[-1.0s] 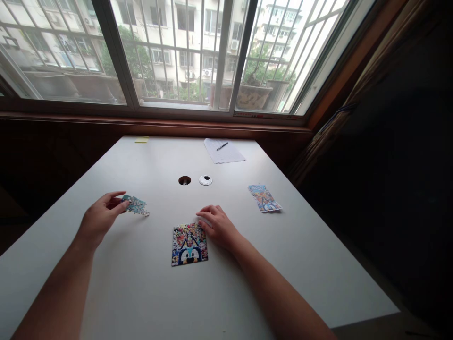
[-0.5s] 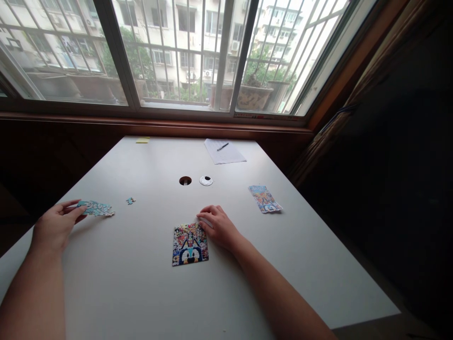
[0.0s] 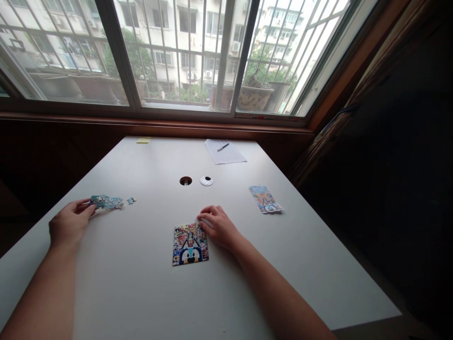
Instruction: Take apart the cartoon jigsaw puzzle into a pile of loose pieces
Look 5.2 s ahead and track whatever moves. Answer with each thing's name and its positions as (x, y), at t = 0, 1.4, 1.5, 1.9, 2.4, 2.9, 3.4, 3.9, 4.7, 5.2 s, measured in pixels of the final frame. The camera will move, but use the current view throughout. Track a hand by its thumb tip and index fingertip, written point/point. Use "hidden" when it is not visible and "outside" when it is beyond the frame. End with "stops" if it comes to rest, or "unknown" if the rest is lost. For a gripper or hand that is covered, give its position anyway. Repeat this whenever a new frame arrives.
left hand: (97, 206)/(91, 200) (95, 208)/(89, 207) stops

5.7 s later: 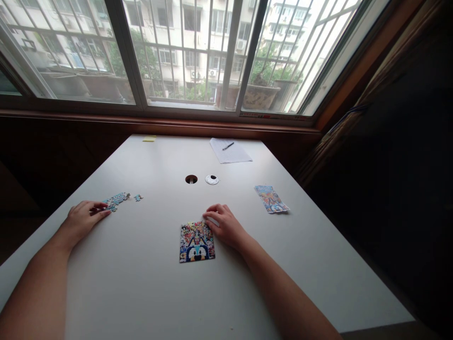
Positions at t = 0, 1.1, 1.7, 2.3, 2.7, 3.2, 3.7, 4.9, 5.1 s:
left hand: (109, 211)/(106, 207) (101, 205)/(103, 202) (109, 206)/(108, 203) (109, 207)/(108, 202) (107, 201)/(109, 196) (120, 199)/(114, 195) (118, 194)/(117, 195) (120, 199)/(118, 197) (121, 198)/(117, 197)

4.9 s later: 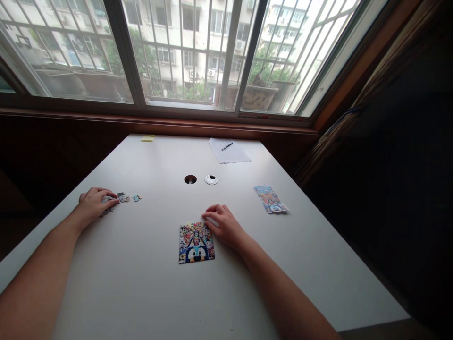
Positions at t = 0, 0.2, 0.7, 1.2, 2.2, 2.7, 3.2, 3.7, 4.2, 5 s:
left hand: (118, 200)/(115, 197) (119, 199)/(115, 197) (118, 198)/(117, 196) (114, 196)/(115, 194) (124, 199)/(125, 197) (104, 193)/(108, 190) (118, 203)/(120, 199) (125, 200)/(123, 199) (125, 199)/(123, 197) (118, 194)/(120, 191)

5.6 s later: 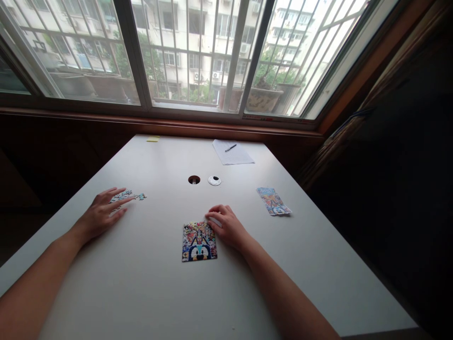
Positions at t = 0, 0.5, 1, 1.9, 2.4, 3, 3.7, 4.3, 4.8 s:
left hand: (125, 210)/(133, 199) (112, 225)/(121, 217) (138, 217)/(149, 206) (193, 239)/(193, 223) (191, 228)/(190, 226) (189, 223)/(189, 226) (194, 229)/(196, 221) (191, 227)/(195, 221) (190, 227)/(191, 224)
right hand: (210, 222)/(205, 217) (210, 222)/(205, 217) (210, 222)/(205, 217) (211, 242)/(210, 223) (208, 232)/(206, 216) (208, 226)/(206, 223) (206, 225)/(205, 223) (209, 225)/(205, 225) (209, 221)/(205, 219)

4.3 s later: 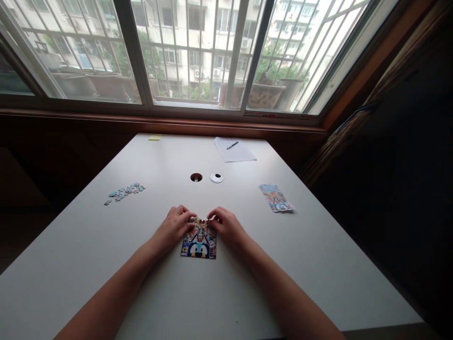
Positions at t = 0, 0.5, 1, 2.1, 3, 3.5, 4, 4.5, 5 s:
left hand: (194, 223)/(198, 218) (192, 224)/(194, 221) (193, 226)/(196, 219) (191, 227)/(195, 229) (193, 217)/(194, 217) (194, 220)/(193, 219) (194, 221)/(197, 220) (192, 216)/(192, 215) (198, 221)/(200, 218)
right hand: (211, 222)/(208, 222) (212, 218)/(207, 216) (206, 233)/(205, 218) (205, 236)/(205, 221) (202, 221)/(202, 221) (200, 224)/(200, 222) (201, 223)/(200, 219) (204, 217)/(204, 218) (202, 220)/(202, 218)

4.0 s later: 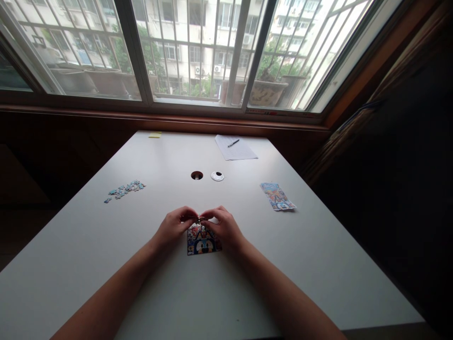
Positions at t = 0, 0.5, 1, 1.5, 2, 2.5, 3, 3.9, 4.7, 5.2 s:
clump of dark multicolored jigsaw pieces: (195, 220) (192, 215) (197, 219) (170, 205) (144, 208) stops
strip of red and yellow jigsaw pieces: (200, 219) (200, 217) (202, 219) (203, 216) (202, 216) (202, 216) (196, 215) (185, 210) hidden hidden
small multicolored jigsaw fragment: hidden hidden hidden hidden hidden hidden (210, 215) (211, 215) (220, 223) (222, 218)
left hand: (195, 219)/(198, 219) (193, 214)/(193, 213) (200, 219)/(201, 217) (173, 206)/(171, 201) (143, 203)/(141, 199) (168, 204)/(171, 200) (191, 222)/(200, 216) (183, 214)/(188, 210) (197, 218)/(204, 211) (208, 215)/(209, 214)
right hand: (202, 222)/(201, 217) (205, 215)/(205, 216) (203, 218)/(203, 217) (212, 212)/(210, 213) (213, 214)/(209, 211) (210, 217)/(207, 215) (209, 227)/(209, 224) (216, 214)/(212, 214) (222, 227)/(220, 221) (223, 219)/(222, 218)

